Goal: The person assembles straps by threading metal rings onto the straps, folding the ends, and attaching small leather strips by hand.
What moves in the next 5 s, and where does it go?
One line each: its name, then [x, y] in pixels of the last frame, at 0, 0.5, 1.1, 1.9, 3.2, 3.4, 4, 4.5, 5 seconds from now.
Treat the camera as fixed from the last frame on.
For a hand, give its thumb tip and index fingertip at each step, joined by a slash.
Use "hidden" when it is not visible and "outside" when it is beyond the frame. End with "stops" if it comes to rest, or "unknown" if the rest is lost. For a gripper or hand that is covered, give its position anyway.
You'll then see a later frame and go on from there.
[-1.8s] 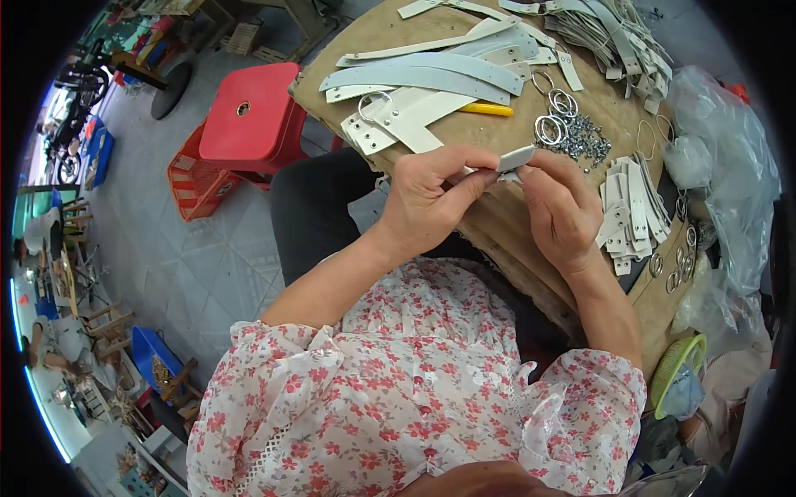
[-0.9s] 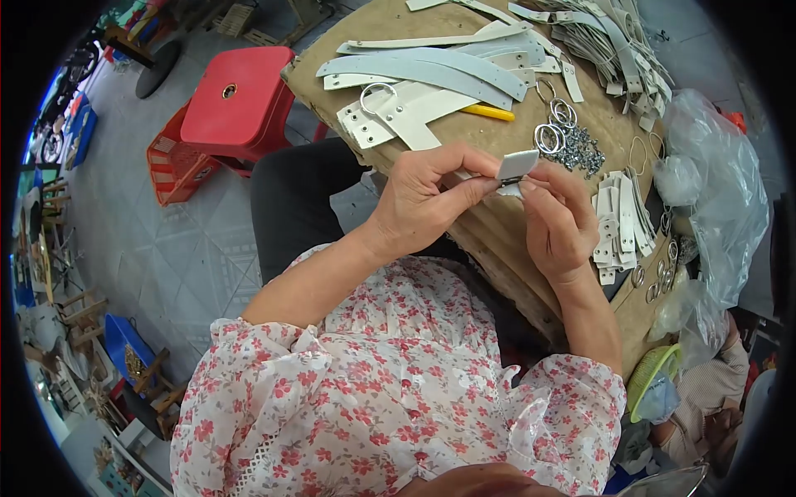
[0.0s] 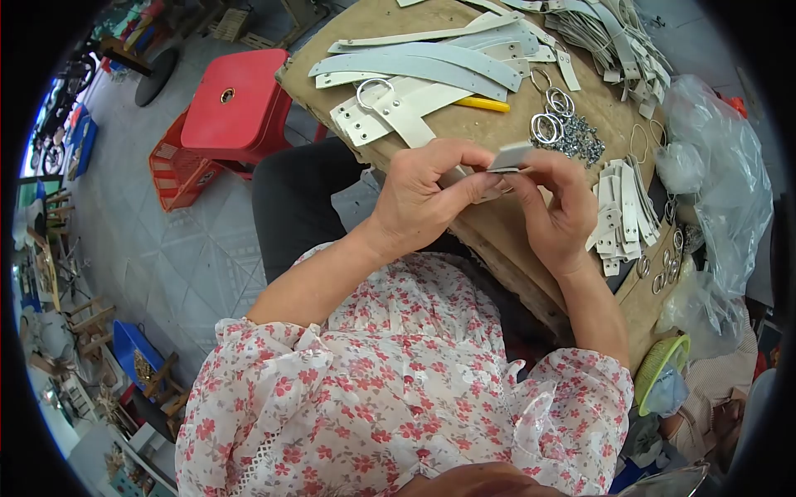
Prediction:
long white strap with metal rings: [415, 130] [415, 128] [421, 136] [420, 141] [424, 120] [423, 120] [405, 126] [442, 117] [426, 112]
small white leather strip: [509, 159] [505, 173] [473, 221] [467, 226] [469, 185] [468, 186] [459, 185] [468, 166] [473, 166]
left hand: [487, 185]/[494, 166] [480, 175]/[496, 163] [471, 184]/[484, 179] [471, 194]/[481, 178] [477, 168]/[479, 153] [477, 170]/[480, 155] [450, 172]/[463, 163] [439, 169]/[452, 156] [443, 182]/[451, 169]
right hand: [516, 176]/[524, 171] [514, 181]/[517, 168] [505, 211]/[501, 205] [496, 215]/[501, 216] [502, 184]/[495, 172] [501, 184]/[495, 173] [484, 186]/[479, 170] [483, 177]/[480, 166] [482, 177]/[481, 168]

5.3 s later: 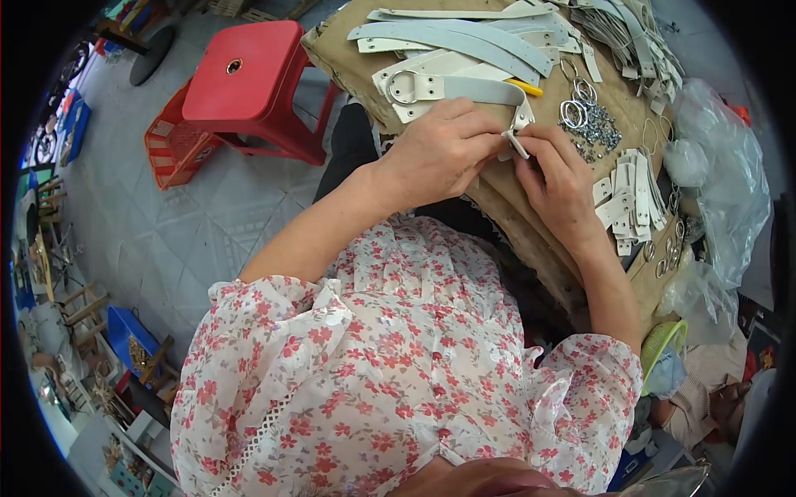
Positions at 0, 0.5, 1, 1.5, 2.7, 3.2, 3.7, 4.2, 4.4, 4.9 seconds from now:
long white strap with metal rings: [475, 89] [479, 93] [481, 94] [482, 92] [485, 88] [486, 86] [458, 85] [460, 82] [455, 83] [442, 90]
small white leather strip: [515, 144] [535, 142] [520, 158] [517, 151] [530, 143] [562, 126] [567, 121] [563, 120] [560, 118] [559, 124]
left hand: [485, 154]/[502, 142] [489, 157]/[511, 145] [495, 162]/[504, 154] [490, 151]/[502, 141] [488, 144]/[498, 130] [511, 133]/[532, 119] [532, 134]/[543, 125] [529, 139]/[535, 132] [525, 131]/[532, 128] [522, 130]/[534, 129]
right hand: [522, 154]/[518, 138] [526, 152]/[526, 139] [531, 161]/[528, 151] [527, 167]/[522, 147] [525, 153]/[527, 135] [547, 142]/[548, 125] [548, 139]/[546, 120] [558, 139]/[560, 134] stops

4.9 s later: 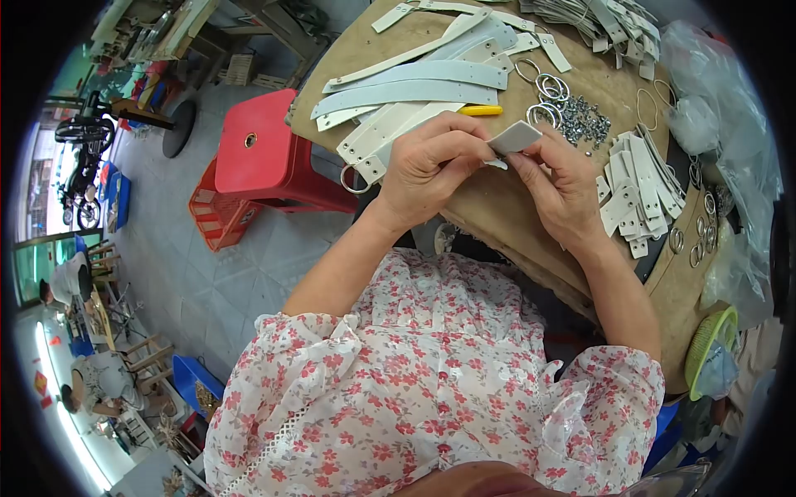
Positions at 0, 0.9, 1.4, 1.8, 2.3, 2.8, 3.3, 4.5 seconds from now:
long white strap with metal rings: [392, 147] [390, 149] [387, 152] [387, 152] [389, 154] [391, 157] [388, 159] [381, 160]
left hand: [479, 158]/[487, 155] [479, 151]/[497, 144] [476, 156]/[495, 151] [478, 152]/[494, 148] [484, 157]/[487, 151] [483, 161]/[488, 148] [487, 159]/[490, 145] [472, 157]/[481, 120]

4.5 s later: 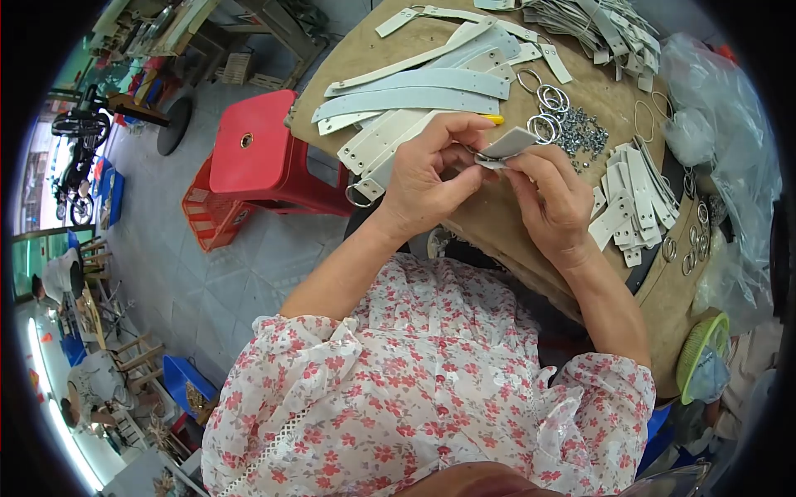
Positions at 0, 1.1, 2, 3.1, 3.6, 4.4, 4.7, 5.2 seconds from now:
long white strap with metal rings: [387, 166] [383, 171] [389, 166] [387, 161] [385, 160] [412, 144] [417, 147] [416, 149]
small white leather strip: [505, 147] [510, 155] [507, 162] [497, 168] [497, 161] [494, 182] [497, 185] [494, 192]
left hand: [476, 166]/[486, 131] [483, 173]/[493, 158] [482, 170]/[490, 159] [478, 169]/[487, 157] [480, 167]/[488, 156] [467, 170]/[488, 167] [469, 175]/[490, 173] [468, 176]/[490, 176]
right hand: [511, 169]/[513, 161] [509, 170]/[517, 166] [502, 173]/[509, 164] [505, 177]/[507, 166] [503, 175]/[503, 164] [531, 164]/[526, 151] [585, 171]/[582, 163] [568, 190]/[563, 178]

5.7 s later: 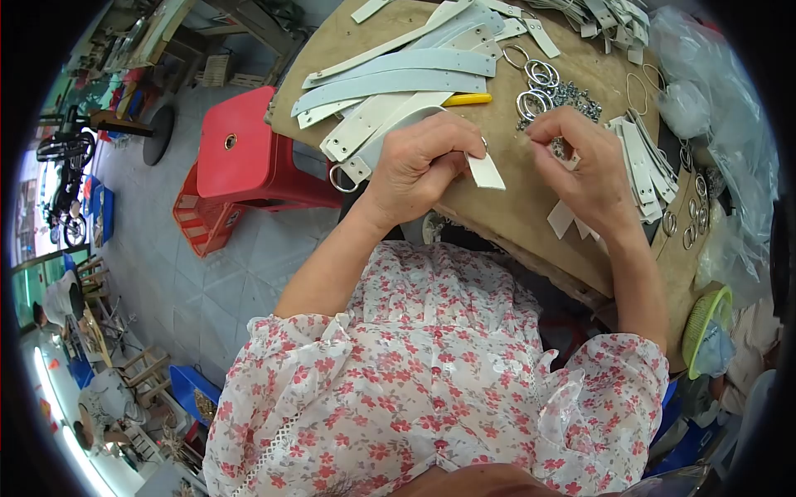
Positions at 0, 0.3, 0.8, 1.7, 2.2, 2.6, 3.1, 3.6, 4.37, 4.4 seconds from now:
small metal rivet: [525, 137] [487, 146] [485, 147] [485, 153] hidden hidden hidden hidden hidden hidden
right hand: [542, 145]/[542, 136] [494, 155]/[494, 146] [502, 155]/[496, 147] [496, 157]/[493, 144] [501, 159]/[493, 148] [500, 157]/[492, 147] [496, 158]/[492, 147] stops

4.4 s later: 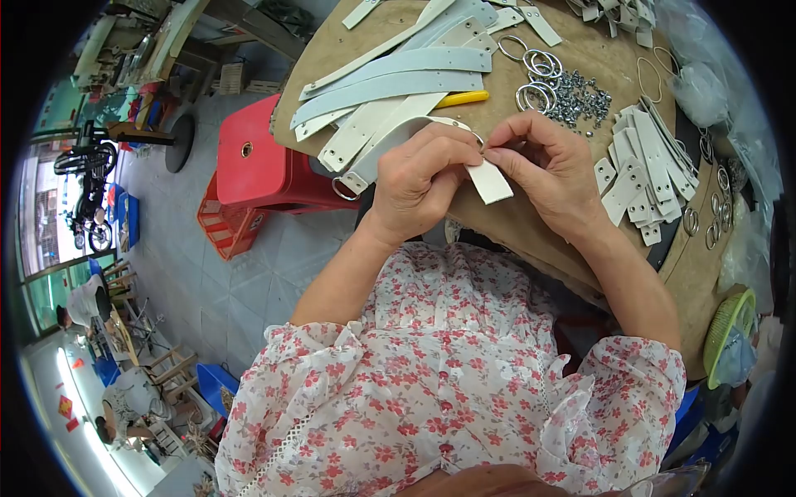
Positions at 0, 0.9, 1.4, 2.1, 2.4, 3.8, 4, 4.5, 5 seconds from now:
long white strap with metal rings: [396, 133] [396, 134] [389, 137] [385, 137] [387, 138] [366, 161] [365, 163] [368, 161] [375, 154]
small white leather strip: [489, 181] [488, 180] [482, 170] [488, 158] [492, 157] [499, 148] [501, 156] [500, 167] [503, 163]
left hand: [461, 165]/[474, 158] [459, 164]/[472, 157] [453, 159]/[466, 149] [456, 154]/[468, 141] [458, 158]/[469, 142] [460, 149]/[466, 136] [462, 152]/[467, 139] [461, 160]/[462, 147] [467, 157]/[469, 146]
right hand: [492, 155]/[490, 144] [492, 153]/[492, 143] [496, 172]/[486, 142] [497, 161]/[487, 132] [494, 162]/[487, 134] [488, 150]/[486, 134] [489, 156]/[485, 139] [489, 159]/[486, 147] [500, 159]/[493, 145]

